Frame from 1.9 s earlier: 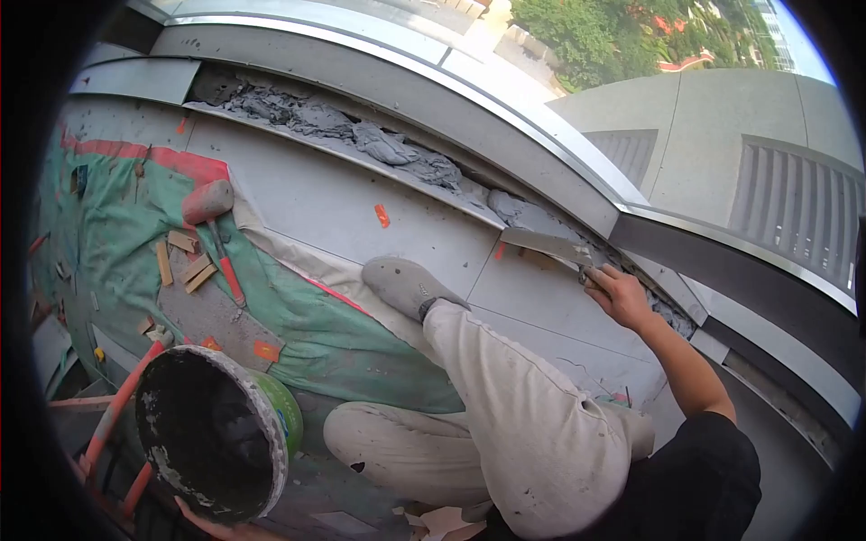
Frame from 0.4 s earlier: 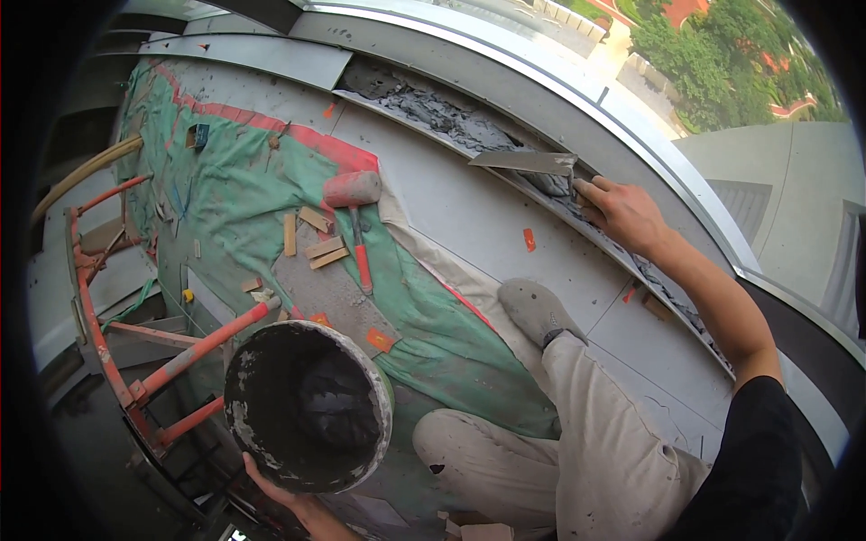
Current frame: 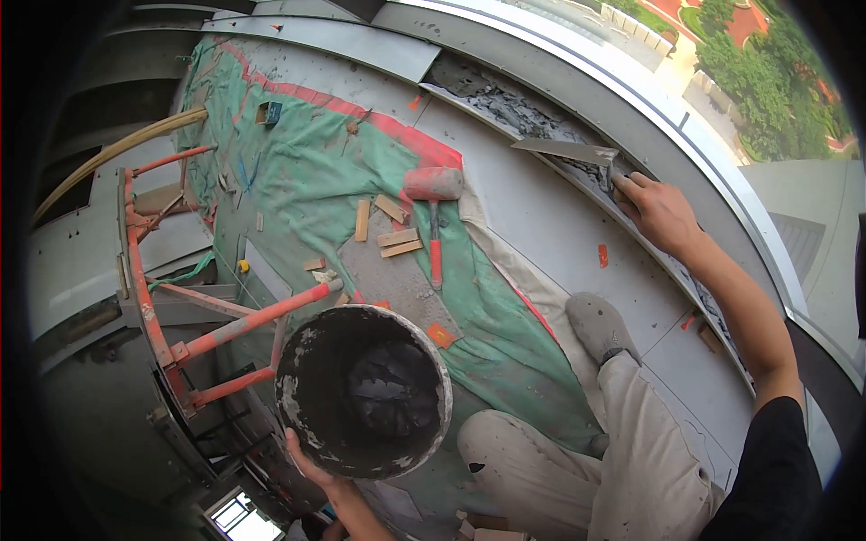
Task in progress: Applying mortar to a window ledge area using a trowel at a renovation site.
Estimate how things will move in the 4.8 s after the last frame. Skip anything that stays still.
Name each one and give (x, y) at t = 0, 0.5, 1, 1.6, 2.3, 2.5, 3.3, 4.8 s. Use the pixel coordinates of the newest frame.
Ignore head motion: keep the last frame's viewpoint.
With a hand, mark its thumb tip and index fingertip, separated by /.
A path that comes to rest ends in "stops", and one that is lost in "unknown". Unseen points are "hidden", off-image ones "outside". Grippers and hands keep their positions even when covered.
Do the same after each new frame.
metal trowel with wooden handle: (579, 153) (485, 92) (517, 137) (423, 291) (396, 362) (377, 370) (357, 338) (338, 366)
plastic mortar bucket: (363, 392) (366, 391) (373, 393) (359, 412) (360, 410) (367, 396) (372, 377) (388, 369)
left hand: (287, 432)/(301, 404) (289, 433)/(302, 406) (303, 441)/(307, 414) (344, 418)/(321, 390) (334, 431)/(317, 405) (316, 433)/(308, 404) (310, 397)/(298, 368) (313, 378)/(303, 341)
right hand: (624, 201)/(618, 185) (529, 122)/(533, 123) (551, 181)/(566, 189) (480, 307)/(473, 284) (449, 407)/(457, 372) (429, 391)/(425, 376) (401, 352)/(406, 347) (397, 377)/(387, 364)

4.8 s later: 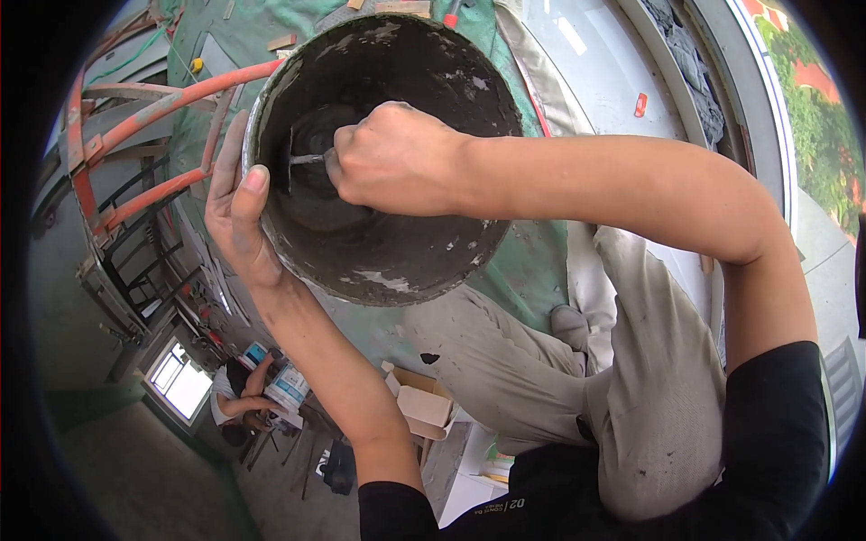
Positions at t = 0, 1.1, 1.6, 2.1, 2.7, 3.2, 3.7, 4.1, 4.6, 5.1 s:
metal trowel with wooden handle: (295, 160) (341, 111) (395, 113) (436, 107) (417, 161) (415, 161) outside outside outside hidden
plastic mortar bucket: (383, 160) (401, 161) (398, 166) (399, 162) (414, 155) (372, 175) (391, 167) (389, 168) (389, 170) (383, 178)
left hand: (261, 167)/(249, 118) (309, 174)/(279, 124) (324, 180)/(283, 125) (358, 160)/(307, 105) (344, 168)/(298, 117) (299, 188)/(259, 144) (264, 224)/(248, 176) (257, 231)/(247, 176) (259, 240)/(251, 182) (259, 239)/(247, 179)
right hand: (382, 179)/(368, 159) (422, 137)/(414, 123) (490, 159)/(480, 137) (491, 145)/(488, 140) (464, 167)/(470, 157) (499, 166)/(497, 155) (729, 57)/(713, 40) outside outside (717, 35)/(724, 14)

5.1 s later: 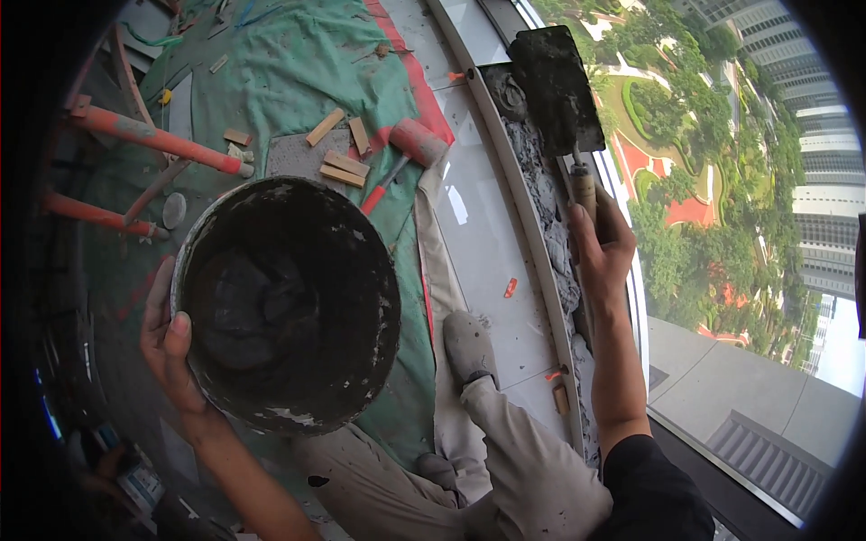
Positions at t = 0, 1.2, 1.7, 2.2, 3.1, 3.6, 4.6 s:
metal trowel with wooden handle: (563, 108) (316, 309) (318, 313) (549, 158) (543, 143) (459, 171) (306, 261)
plastic mortar bucket: (284, 306) (315, 297) (298, 307) (275, 263) (273, 278) (261, 280) (324, 292)
left hand: (177, 317)/(173, 255) (290, 286)/(255, 213) (237, 298)/(206, 232) (161, 253)/(161, 212) (159, 276)/(160, 230) (175, 274)/(167, 222) (287, 275)/(251, 191)
right hand: (573, 212)/(586, 191) (327, 329)/(340, 321) (394, 338)/(389, 320) (562, 256)/(571, 234) (529, 212)/(546, 183) (519, 278)/(516, 242) (335, 299)/(335, 296)

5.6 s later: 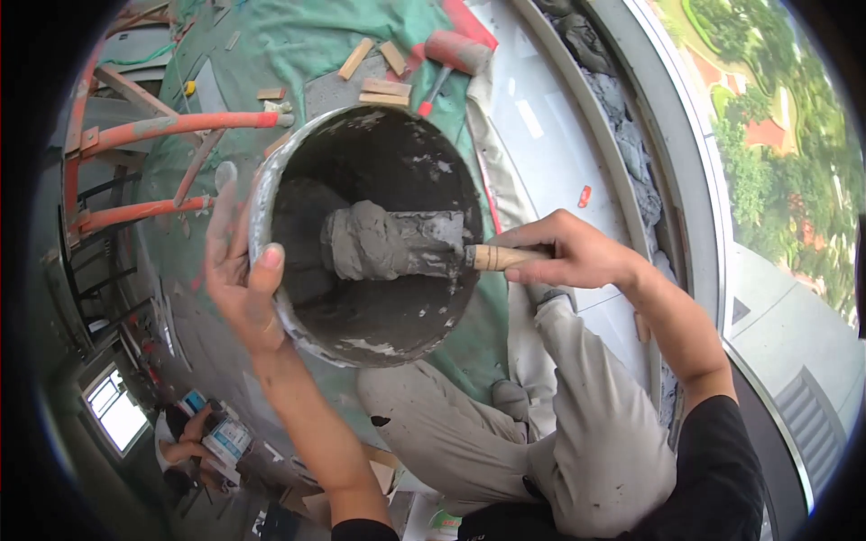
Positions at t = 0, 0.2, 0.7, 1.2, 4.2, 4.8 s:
metal trowel with wooden handle: (419, 245) (538, 192) (652, 130) (648, 174) (660, 171) (606, 132)
plastic mortar bucket: (368, 235) (347, 233) (350, 243) (336, 247) hidden (321, 246)
left hand: (270, 244)/(228, 189) (226, 265)/(211, 207) (223, 274)/(207, 214) (211, 283)/(194, 230) unknown
right hand: (509, 276)/(490, 252) (621, 277)/(605, 241) (651, 213)/(665, 185) (647, 260)/(663, 226) (697, 195)/(681, 207) (601, 219)/(619, 194)

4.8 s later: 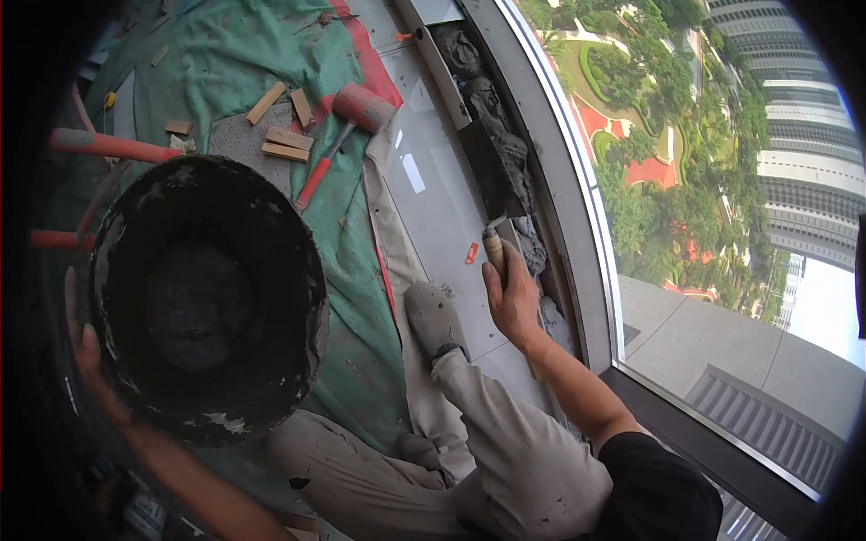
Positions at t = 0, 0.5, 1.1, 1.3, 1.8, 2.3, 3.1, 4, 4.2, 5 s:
metal trowel with wooden handle: (492, 183) (472, 183) (568, 113) (538, 174) (292, 255) (212, 320) (411, 336) (563, 234) (481, 234) (213, 250)
plastic mortar bucket: (208, 300) (206, 292) (215, 295) (218, 296) (227, 299) (243, 289) (251, 313) (247, 305) (231, 314) (231, 328)
left hand: (80, 323)/(73, 270) (84, 316)/(78, 259) (89, 315)/(84, 252) (95, 313)/(90, 249) (141, 298)/(109, 233) (166, 286)/(121, 220) (211, 308)/(155, 223) (131, 341)/(107, 271) (141, 341)/(109, 273) (145, 325)/(105, 254)
right hand: (487, 266)/(504, 241) (440, 237)/(445, 244) (518, 207)/(529, 187) (524, 242)/(534, 229) (392, 298)/(370, 263) (276, 334)/(268, 318) (492, 317)/(507, 331) (544, 317)/(556, 291) (512, 335)/(506, 295) (270, 292)/(262, 281)

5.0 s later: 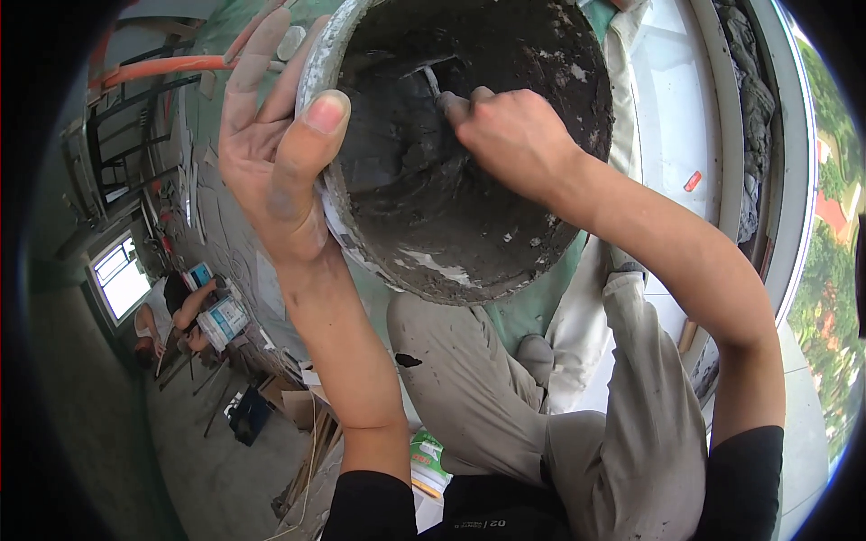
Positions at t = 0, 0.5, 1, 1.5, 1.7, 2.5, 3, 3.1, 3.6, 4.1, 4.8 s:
metal trowel with wooden handle: (426, 68) (433, 122) (485, 80) (476, 123) (478, 126) (504, 146) (521, 160) (517, 143) (771, 238) (759, 241) (549, 131)
plastic mortar bucket: (453, 142) (502, 134) (534, 145) (540, 141) (552, 137) (413, 154) (429, 162) (433, 159) (453, 124) (441, 128) (452, 123)
left hand: (327, 98)/(278, 32) (419, 107)/(331, 18) (478, 113)/(364, 10) (473, 128)/(373, 12) (492, 144)/(395, 19) (574, 202)/(532, 107) (470, 194)/(390, 119) (422, 191)/(341, 117) (266, 149)/(264, 101) (264, 151)/(253, 100) (306, 146)/(265, 86)
right hand: (487, 131)/(480, 117) (500, 182)/(503, 181) (526, 133)/(518, 128) (512, 157)/(500, 154) (510, 168)/(500, 163) (545, 182)/(547, 182) (567, 190)/(566, 194) (604, 200)/(606, 209) (747, 350)/(747, 327) (721, 303)/(746, 291) (652, 247)/(645, 194)

